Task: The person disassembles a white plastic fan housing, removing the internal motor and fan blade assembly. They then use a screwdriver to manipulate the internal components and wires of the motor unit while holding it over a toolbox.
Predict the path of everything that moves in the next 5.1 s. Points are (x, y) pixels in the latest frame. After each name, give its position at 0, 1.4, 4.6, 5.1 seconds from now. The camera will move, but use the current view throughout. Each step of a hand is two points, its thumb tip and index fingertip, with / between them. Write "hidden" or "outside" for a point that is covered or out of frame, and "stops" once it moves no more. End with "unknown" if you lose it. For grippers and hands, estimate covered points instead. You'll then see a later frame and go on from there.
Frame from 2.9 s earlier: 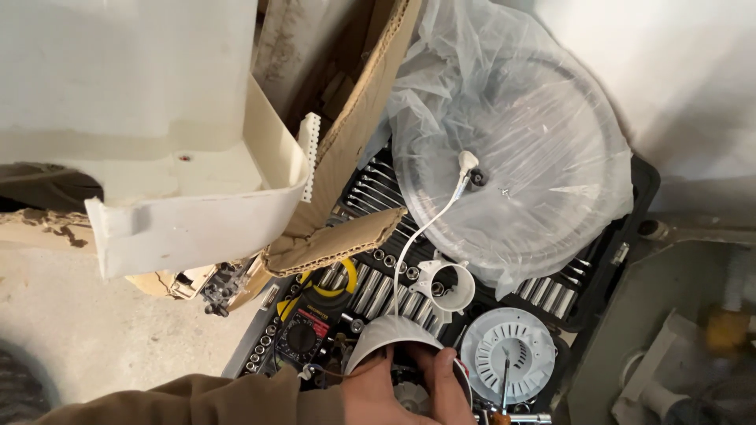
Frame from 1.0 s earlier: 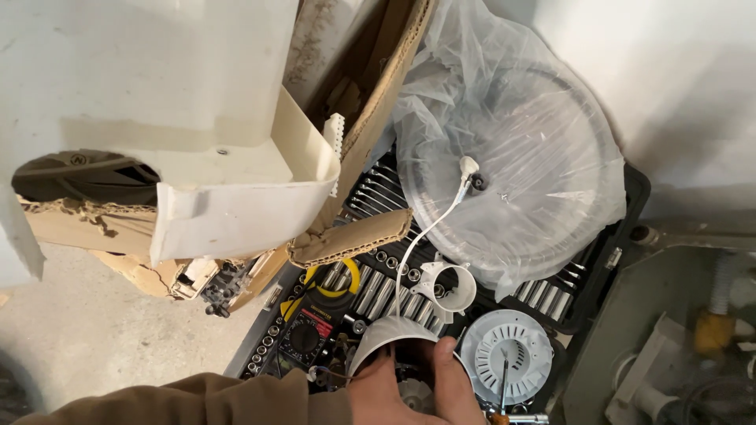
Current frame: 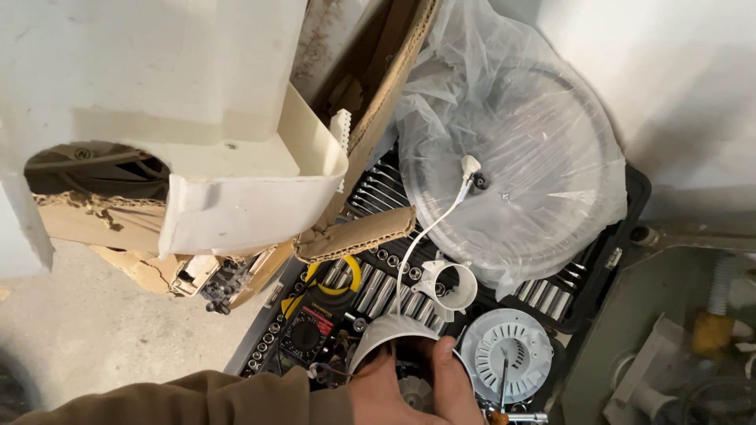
white fan housing with motor: (408, 371) (407, 396) (414, 382) (408, 391)
right hand: (449, 336)/(405, 333) (467, 357)/(409, 344) (465, 371)/(424, 352) (464, 379)/(418, 358)

